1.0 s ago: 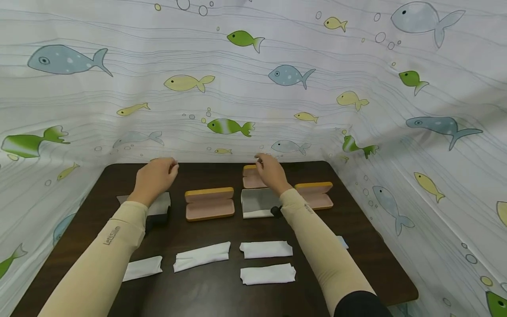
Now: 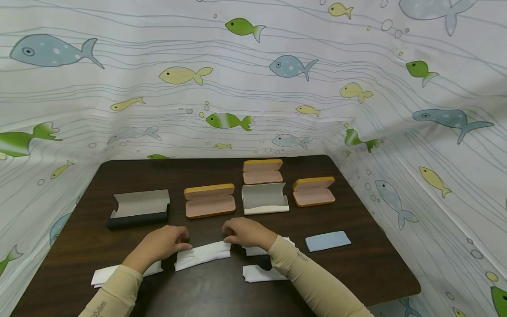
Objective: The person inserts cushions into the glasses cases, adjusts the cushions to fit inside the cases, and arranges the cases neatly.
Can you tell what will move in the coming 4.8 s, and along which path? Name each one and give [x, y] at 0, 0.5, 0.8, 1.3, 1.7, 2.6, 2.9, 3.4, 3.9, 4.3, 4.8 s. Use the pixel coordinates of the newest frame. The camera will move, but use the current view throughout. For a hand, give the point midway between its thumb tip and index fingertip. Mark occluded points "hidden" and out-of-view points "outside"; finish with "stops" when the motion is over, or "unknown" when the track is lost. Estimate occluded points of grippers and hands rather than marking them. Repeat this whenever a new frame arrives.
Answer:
folded white cloth cushion: [203, 254] [203, 254] [203, 254] [203, 250] [206, 244] [207, 241] [208, 237] [207, 217] [206, 206] stops
left hand: [184, 248] [183, 256] [182, 257] [182, 255] [185, 249] [189, 241] [188, 235] [182, 213] [180, 202] stops
right hand: [218, 240] [218, 249] [219, 249] [220, 245] [220, 238] [219, 233] [220, 228] [219, 212] [219, 201] [222, 199] [224, 198]

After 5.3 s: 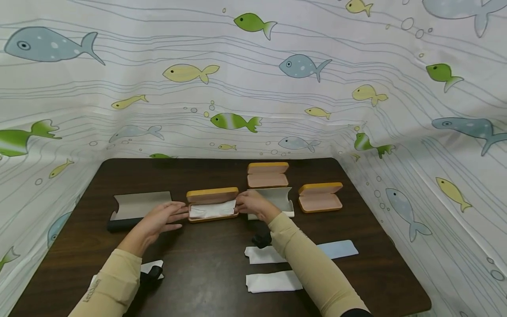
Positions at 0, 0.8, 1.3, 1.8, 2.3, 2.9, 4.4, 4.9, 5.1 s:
left hand: [177, 206] [183, 208] [195, 214] [230, 237] [214, 221] [182, 199] [187, 205] [185, 209] [186, 213]
right hand: [231, 200] [224, 203] [236, 203] [251, 216] [254, 219] [235, 190] [230, 199] [230, 203] [230, 206]

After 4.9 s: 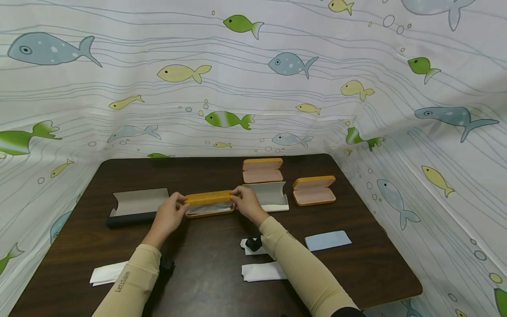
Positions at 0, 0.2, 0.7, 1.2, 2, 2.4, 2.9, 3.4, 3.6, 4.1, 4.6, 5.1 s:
folded white cloth cushion: [260, 251] [260, 251] [260, 251] [260, 251] [260, 251] [286, 248] [281, 247] [275, 240] [273, 236] [271, 228] [270, 216] [268, 203]
left hand: [182, 204] [182, 208] [182, 213] [199, 217] [240, 239] [248, 241] [245, 248] [243, 241] [244, 235] [243, 225] [241, 212] [241, 201]
right hand: [225, 198] [225, 200] [225, 204] [236, 210] [271, 232] [281, 242] [281, 243] [280, 237] [278, 230] [275, 221] [275, 211] [275, 200]

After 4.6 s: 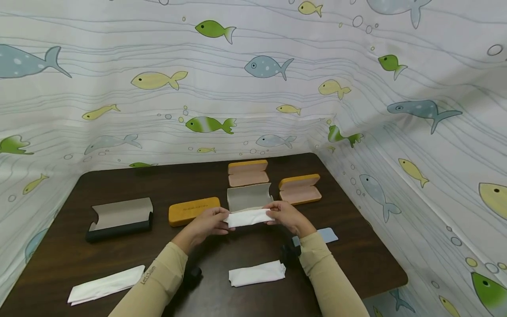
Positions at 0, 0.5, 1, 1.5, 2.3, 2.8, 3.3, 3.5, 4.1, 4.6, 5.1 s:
folded white cloth cushion: [250, 217] [250, 206] [249, 202] [250, 201] [250, 203] [250, 203] [250, 203] [250, 203] hidden hidden hidden
left hand: [225, 216] [225, 205] [224, 202] [223, 200] [227, 203] [227, 204] [225, 187] [229, 193] [230, 205] [231, 227] [233, 227]
right hand: [260, 213] [260, 202] [260, 197] [259, 194] [264, 188] [259, 195] [260, 183] [260, 188] [263, 200] [263, 214] [262, 216]

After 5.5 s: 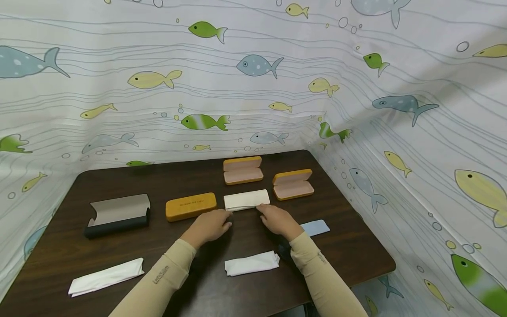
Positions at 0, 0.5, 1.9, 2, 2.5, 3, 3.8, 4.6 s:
folded white cloth cushion: [252, 263] [252, 263] [252, 264] [252, 264] [249, 252] [246, 243] [245, 236] [241, 217]
left hand: [227, 222] [223, 246] [224, 270] [224, 270] [224, 259] [224, 244] [227, 235] [221, 214]
right hand: [254, 215] [258, 238] [266, 262] [266, 262] [264, 255] [255, 241] [254, 228] [253, 207]

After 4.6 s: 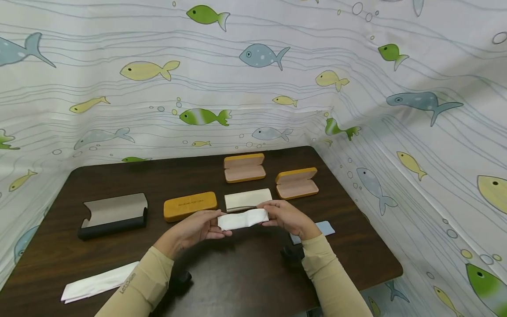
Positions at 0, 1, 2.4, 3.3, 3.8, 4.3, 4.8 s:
folded white cloth cushion: [243, 219] [241, 201] [244, 169] [244, 172] stops
left hand: [222, 217] [220, 198] [219, 166] [217, 168] [217, 166] [215, 159] [219, 159]
right hand: [256, 209] [254, 194] [253, 163] [255, 163] [252, 164] [257, 164] [257, 156]

